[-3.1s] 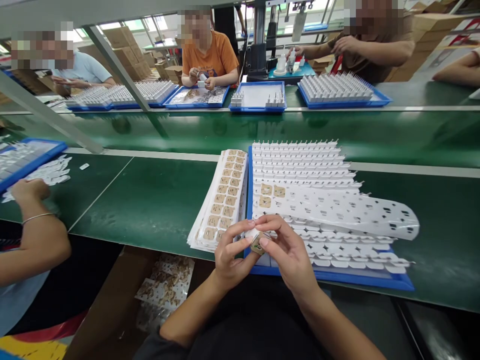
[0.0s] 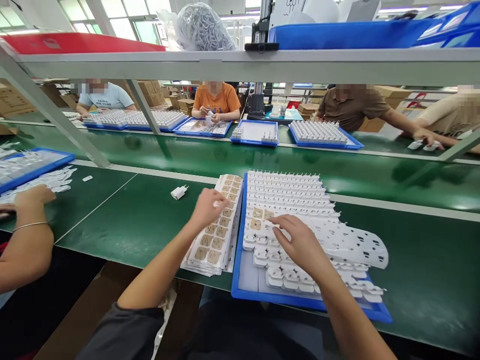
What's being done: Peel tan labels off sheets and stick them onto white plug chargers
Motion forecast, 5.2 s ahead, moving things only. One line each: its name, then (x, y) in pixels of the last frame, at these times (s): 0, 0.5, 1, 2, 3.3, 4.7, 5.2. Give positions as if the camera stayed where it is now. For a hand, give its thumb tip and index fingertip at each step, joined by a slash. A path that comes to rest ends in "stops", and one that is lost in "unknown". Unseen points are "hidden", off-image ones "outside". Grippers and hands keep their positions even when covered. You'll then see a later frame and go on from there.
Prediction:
white plug charger: (259, 260) (259, 260) (259, 260) (258, 259) (252, 251) (249, 252) (249, 248)
tan label: (256, 224) (256, 224) (258, 227) hidden (260, 256) (255, 254) (252, 252)
white label backing sheet: (323, 236) (321, 236) (322, 237) (311, 231) stops
left hand: (227, 201)/(223, 204) (255, 217)/(252, 223) (258, 215)/(255, 226) (258, 267)/(260, 259) (256, 264)/(253, 243) (258, 265)/(253, 244) (255, 263)/(251, 240)
right hand: (274, 229)/(266, 223) (265, 226)/(256, 218) (262, 222)/(257, 224) (303, 260)/(302, 260) (269, 251)/(270, 252) (262, 249)/(264, 249) (255, 254)/(253, 240)

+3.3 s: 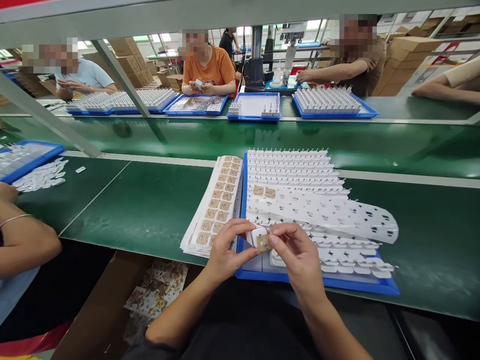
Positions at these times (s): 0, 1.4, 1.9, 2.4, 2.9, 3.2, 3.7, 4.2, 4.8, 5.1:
white plug charger: (255, 236) (251, 239) (250, 235) (251, 237) (245, 236) (244, 235) (245, 237) (196, 208) (153, 196) (150, 197)
tan label: (263, 242) (257, 240) (255, 238) (255, 240) (251, 244) (252, 245) (250, 241) (252, 245) stops
white plug charger: hidden hidden hidden hidden hidden hidden hidden hidden (273, 242) (267, 226)
left hand: (260, 249)/(256, 228) (261, 250)/(255, 230) (258, 248)/(253, 225) (254, 246)/(251, 227) (254, 245)/(252, 233) (254, 246)/(252, 235) (253, 246)/(249, 227) (199, 213)/(189, 203) (158, 202)/(142, 196) (200, 207)/(201, 201)
right hand: (272, 236)/(274, 237) (265, 234)/(267, 235) (258, 241)/(254, 226) (247, 244)/(252, 228) (254, 235)/(251, 231) (255, 234)/(252, 232) (257, 240)/(252, 243) (259, 242)/(252, 246) (275, 239)/(273, 240) (287, 227)/(283, 224)

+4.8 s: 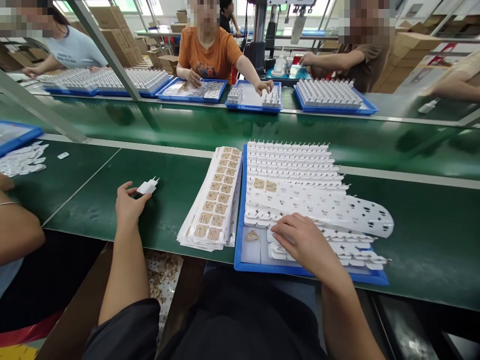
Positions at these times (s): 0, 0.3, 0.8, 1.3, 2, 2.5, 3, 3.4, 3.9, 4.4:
white plug charger: (273, 236) (269, 220) (231, 199) (241, 177) (256, 178) (251, 172) (248, 218) (254, 229) (257, 231) (258, 232)
tan label: (271, 186) (271, 186) (271, 186) (271, 186) (280, 193) (295, 190) (266, 234) (262, 231) stops
left hand: (153, 193)/(134, 187) (199, 199)/(200, 193) (236, 199)/(234, 190) (256, 180)/(247, 173) (272, 186)/(264, 178) (264, 179)/(252, 171) (258, 225)/(247, 208) (263, 241)/(263, 218) (268, 242)/(268, 219) (268, 241)/(268, 219)
right hand: (275, 233)/(273, 234) (290, 222)/(286, 218) (284, 192)/(276, 185) (279, 179)/(270, 177) (283, 189)/(277, 190) (310, 190)/(308, 190) (278, 229)/(278, 223) (273, 224)/(275, 217) stops

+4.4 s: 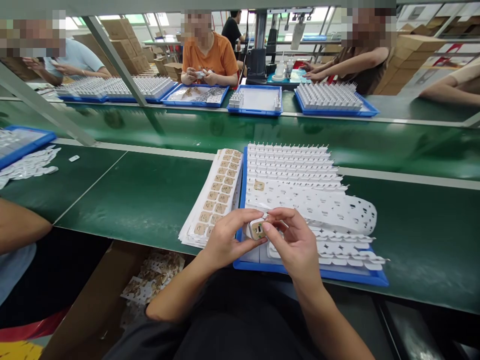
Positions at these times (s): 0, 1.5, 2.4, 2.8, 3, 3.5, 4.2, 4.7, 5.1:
white plug charger: (255, 229) (252, 229) (254, 232) (255, 231) (257, 229) (245, 215) (147, 188) (141, 190) (141, 190)
tan label: (258, 230) (254, 236) (257, 239) (257, 237) (258, 233) (256, 245) (252, 236) stops
left hand: (265, 239)/(265, 217) (259, 234)/(257, 219) (262, 235)/(263, 225) (262, 236)/(262, 223) (260, 235)/(260, 218) (253, 222)/(248, 203) (152, 190)/(138, 188) (224, 188)/(225, 186) (254, 194)/(250, 185)
right hand: (267, 223)/(269, 214) (254, 227)/(259, 222) (262, 227)/(265, 226) (259, 227)/(263, 224) (247, 236)/(260, 218) (267, 239)/(261, 240) (274, 214)/(267, 210) (275, 184)/(267, 179) (269, 185)/(265, 181)

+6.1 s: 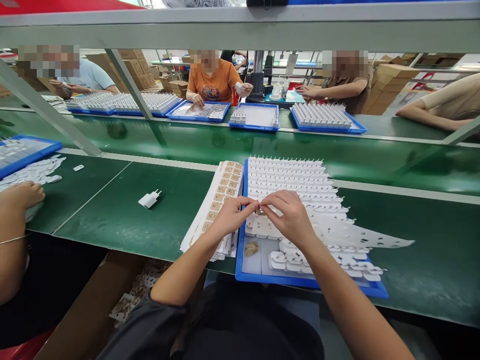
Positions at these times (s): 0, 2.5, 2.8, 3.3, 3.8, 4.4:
white plug charger: (277, 260) (277, 260) (279, 260) (255, 232) (263, 242) (261, 241)
tan label: (259, 210) (310, 245) (331, 254) (301, 261) (266, 269) (269, 268)
left hand: (257, 203)/(260, 212) (216, 245)/(217, 237) (285, 279)/(285, 252) (255, 239)/(251, 217) (262, 255)/(260, 232) (266, 257)/(264, 227)
right hand: (263, 203)/(262, 208) (320, 243)/(329, 243) (340, 259)/(347, 256) unknown

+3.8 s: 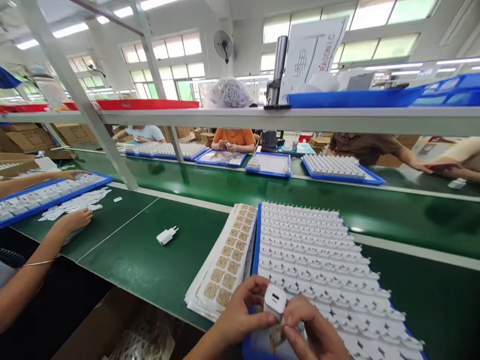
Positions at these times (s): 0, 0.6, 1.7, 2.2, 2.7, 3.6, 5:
tan label: (277, 336) (280, 340) (281, 307) (283, 310) (282, 312) (281, 302) (281, 315)
left hand: (274, 320)/(271, 287) (277, 323)/(275, 281) (278, 325)/(279, 288) (281, 329)/(283, 293) (280, 330)/(284, 295) (276, 312)/(276, 294) (277, 317)/(280, 306)
right hand: (288, 323)/(287, 329) (288, 321)/(290, 326) (292, 297)/(291, 301) (293, 301)/(294, 305) (290, 302)/(292, 305) (277, 301)/(277, 287) (286, 302)/(281, 300)

